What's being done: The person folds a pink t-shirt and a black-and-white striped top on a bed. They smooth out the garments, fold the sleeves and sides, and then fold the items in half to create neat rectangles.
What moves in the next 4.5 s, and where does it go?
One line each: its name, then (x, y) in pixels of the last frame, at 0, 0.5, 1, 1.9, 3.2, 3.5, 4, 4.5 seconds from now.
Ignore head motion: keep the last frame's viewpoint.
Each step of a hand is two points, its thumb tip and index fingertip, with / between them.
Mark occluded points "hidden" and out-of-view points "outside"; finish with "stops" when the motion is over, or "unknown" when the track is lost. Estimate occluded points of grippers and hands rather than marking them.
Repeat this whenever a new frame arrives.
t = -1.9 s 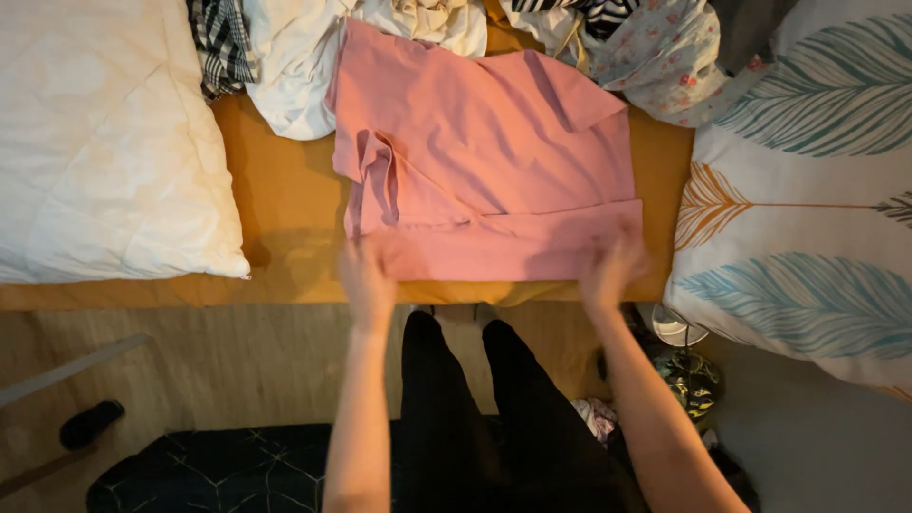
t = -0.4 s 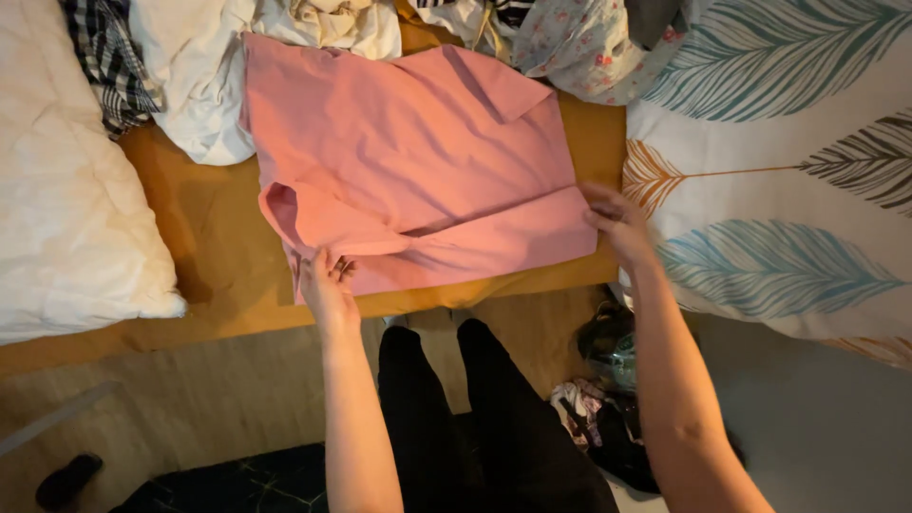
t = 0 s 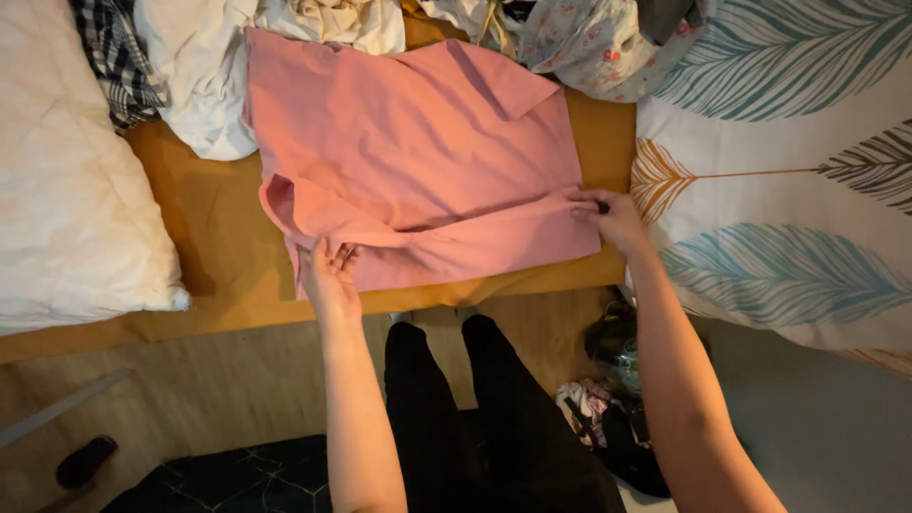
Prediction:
left hand: (322, 236)/(311, 238) (348, 184)/(324, 192) (319, 214)/(300, 220) (358, 246)/(334, 220) (381, 252)/(379, 220) (396, 246)/(378, 216) (325, 209)/(301, 195) (289, 171)/(281, 171)
right hand: (571, 218)/(575, 197) (552, 184)/(576, 164) (571, 215)/(586, 212) (509, 218)/(508, 185) (393, 248)/(383, 220) (498, 225)/(500, 194) (457, 208)/(457, 181) (357, 163)/(366, 151)

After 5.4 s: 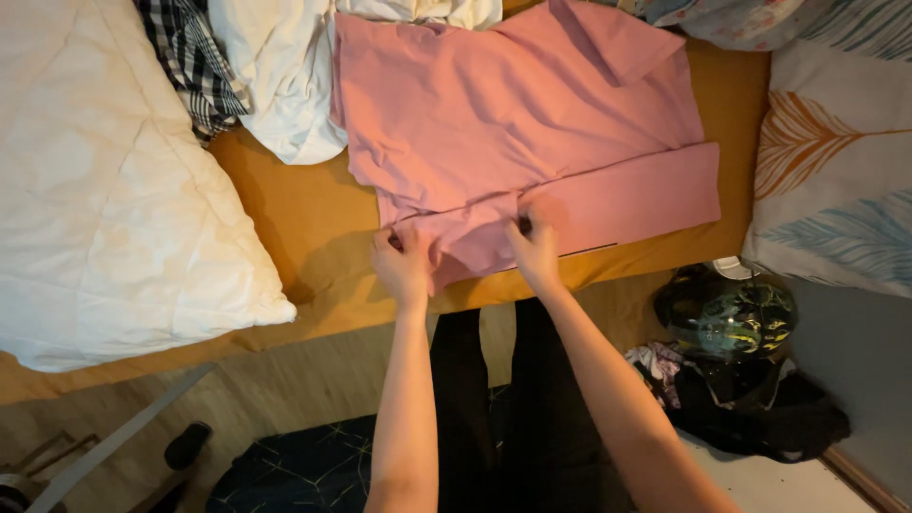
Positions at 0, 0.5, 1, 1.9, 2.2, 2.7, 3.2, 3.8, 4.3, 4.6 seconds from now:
pink t-shirt: (524, 140) (521, 139) (526, 137) (525, 143) (532, 153) (541, 156) (558, 162) (590, 167) (595, 158) (601, 156)
left hand: (411, 223)/(395, 229) (445, 258)/(428, 249) (438, 264)/(403, 236) (430, 270)/(405, 235) (472, 263)/(460, 232) (474, 261)/(462, 233) (432, 280)/(418, 296) (522, 238)/(512, 231) (516, 234)/(504, 233) (521, 223)/(500, 208)
right hand: (508, 220)/(513, 220) (508, 237)/(528, 226) (507, 237)/(522, 228) (506, 245)/(518, 229) (475, 257)/(463, 232) (660, 199)/(674, 165) (701, 211)/(721, 216) (696, 203)/(705, 190) (719, 190)/(725, 185) (733, 186)/(754, 174)

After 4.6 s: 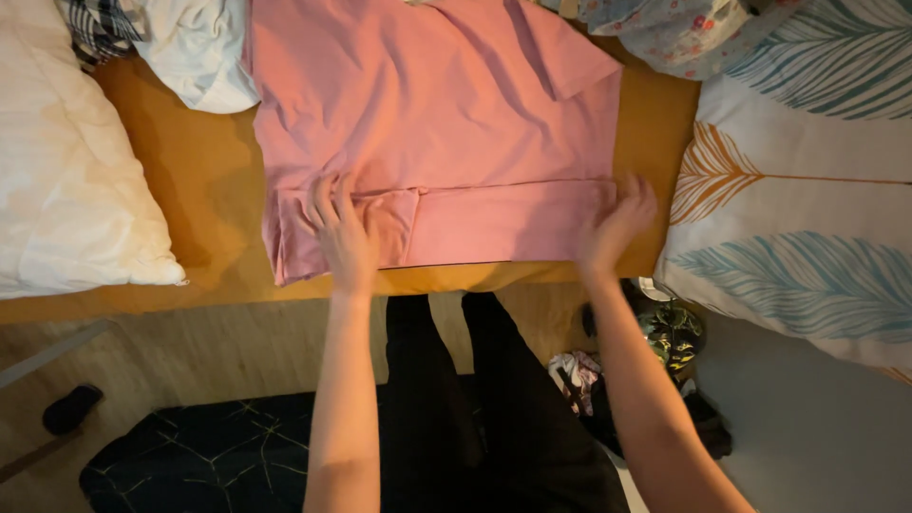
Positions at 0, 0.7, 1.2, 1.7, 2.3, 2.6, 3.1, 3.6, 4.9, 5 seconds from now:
pink t-shirt: (439, 135) (431, 136) (428, 114) (428, 114) (440, 119) (432, 124) (437, 156) (424, 153) (451, 169) (451, 170)
left hand: (384, 200)/(359, 181) (414, 236)/(385, 206) (396, 216)/(366, 188) (313, 44)/(282, 28) outside (249, 51)/(232, 56) (325, 136)/(302, 135) (293, 174)/(301, 188) (343, 215)/(305, 197) (342, 215)/(303, 193)
right hand: (598, 192)/(617, 182) (559, 217)/(583, 185) (566, 181)/(591, 162) (598, 59)/(591, 67) (627, 63)/(611, 63) (648, 82)/(634, 82) (603, 129)/(637, 111) (380, 148)/(398, 124) (544, 188)/(566, 168) (601, 162)/(631, 154)

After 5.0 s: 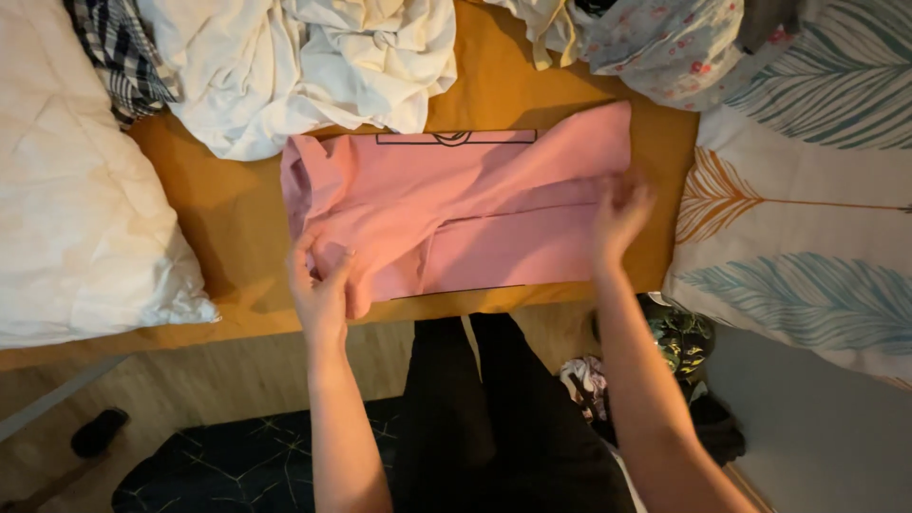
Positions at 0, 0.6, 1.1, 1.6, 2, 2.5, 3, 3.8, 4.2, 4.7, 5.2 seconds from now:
pink t-shirt: (459, 208) (463, 209) (456, 213) (458, 215) (461, 211) (459, 212) (453, 203) (444, 210) (438, 209) (438, 203) (437, 198)
left hand: (358, 256)/(321, 237) (350, 243)/(328, 237) (347, 248)/(314, 248) (293, 170)/(287, 177) (305, 167)/(300, 179) (333, 221)/(323, 234) (331, 231)/(317, 238) (344, 262)/(336, 233) (306, 205)/(287, 200) (243, 143)/(248, 154) (301, 235)/(293, 252)
right hand: (601, 187)/(629, 178) (630, 175)/(639, 183) (619, 152)/(623, 147) (638, 125)/(640, 131) (623, 126)/(642, 119) (574, 209)/(574, 200) (508, 242)/(505, 227) (409, 269)/(422, 250) (409, 243)/(420, 238) (405, 234)/(419, 231) (401, 247)/(412, 249)

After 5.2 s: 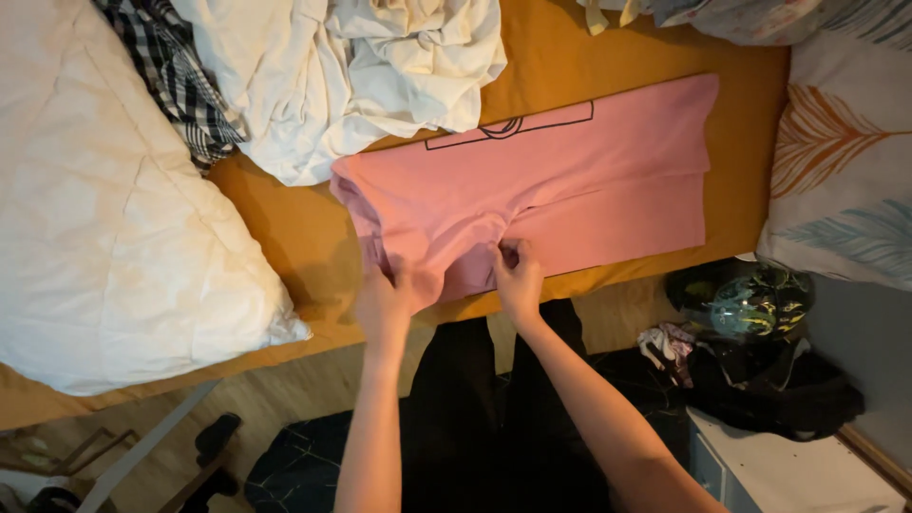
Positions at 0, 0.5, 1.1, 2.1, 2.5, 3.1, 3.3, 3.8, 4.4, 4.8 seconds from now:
left hand: (400, 254)/(391, 270) (409, 258)/(406, 261) (413, 259)/(419, 254) (405, 202)/(372, 198) (397, 227)/(380, 223) (383, 229)/(379, 231) (376, 229)/(377, 227) (357, 176)/(329, 173) (380, 165)/(351, 163) (383, 190)/(374, 203)
right hand: (491, 247)/(501, 247) (502, 247)/(512, 238) (498, 243)/(505, 243) (494, 190)/(510, 175) (498, 201)/(504, 194) (495, 205)/(491, 201) (495, 208)/(490, 203) (481, 175)/(492, 152) (482, 148)/(500, 127) (472, 178)/(488, 172)

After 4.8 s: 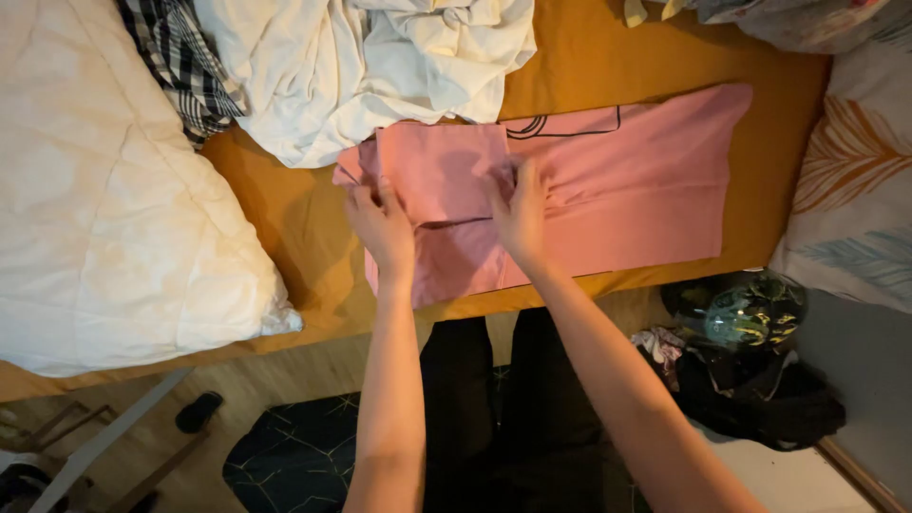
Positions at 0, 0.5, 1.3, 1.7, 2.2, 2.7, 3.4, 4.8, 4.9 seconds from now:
pink t-shirt: (547, 197) (543, 199) (543, 203) (557, 201) (566, 199) (559, 199) (502, 232) (451, 213) (456, 213)
left hand: (392, 178)/(382, 191) (393, 191)/(376, 199) (492, 187)/(469, 151) (506, 181)/(479, 144) (600, 190)/(589, 153) (729, 248)/(744, 200) (587, 317)/(586, 294) (520, 175)/(500, 133) (541, 161)/(533, 97)
right hand: (486, 172)/(503, 168) (483, 187)/(500, 182) (527, 170)/(522, 131) (703, 141)/(734, 98) (695, 195)/(720, 156) (743, 114)/(761, 106) (583, 144)/(594, 130) (511, 268)/(537, 250) (519, 268)/(533, 262)

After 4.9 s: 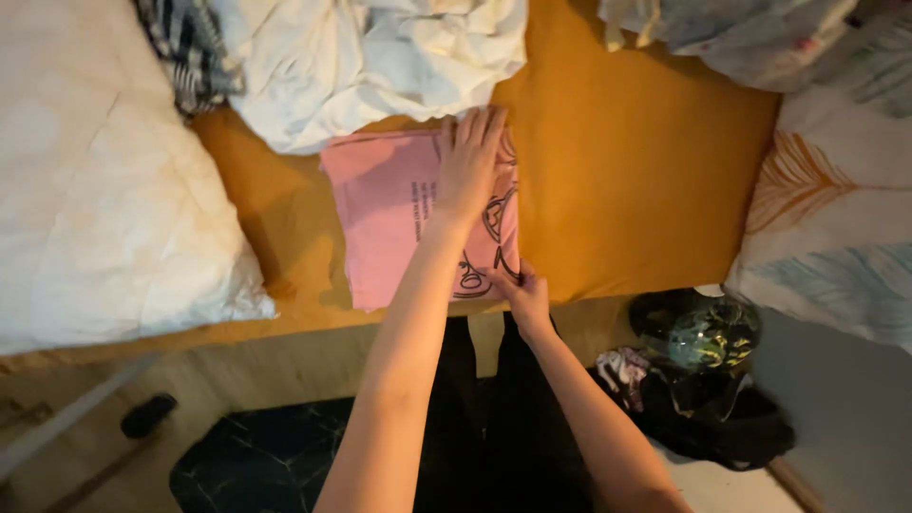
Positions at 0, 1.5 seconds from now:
pink t-shirt: (425, 217) (574, 203)
left hand: (508, 170)/(500, 108) (516, 189)/(492, 172)
right hand: (486, 274)/(499, 270) (651, 179)/(666, 167)

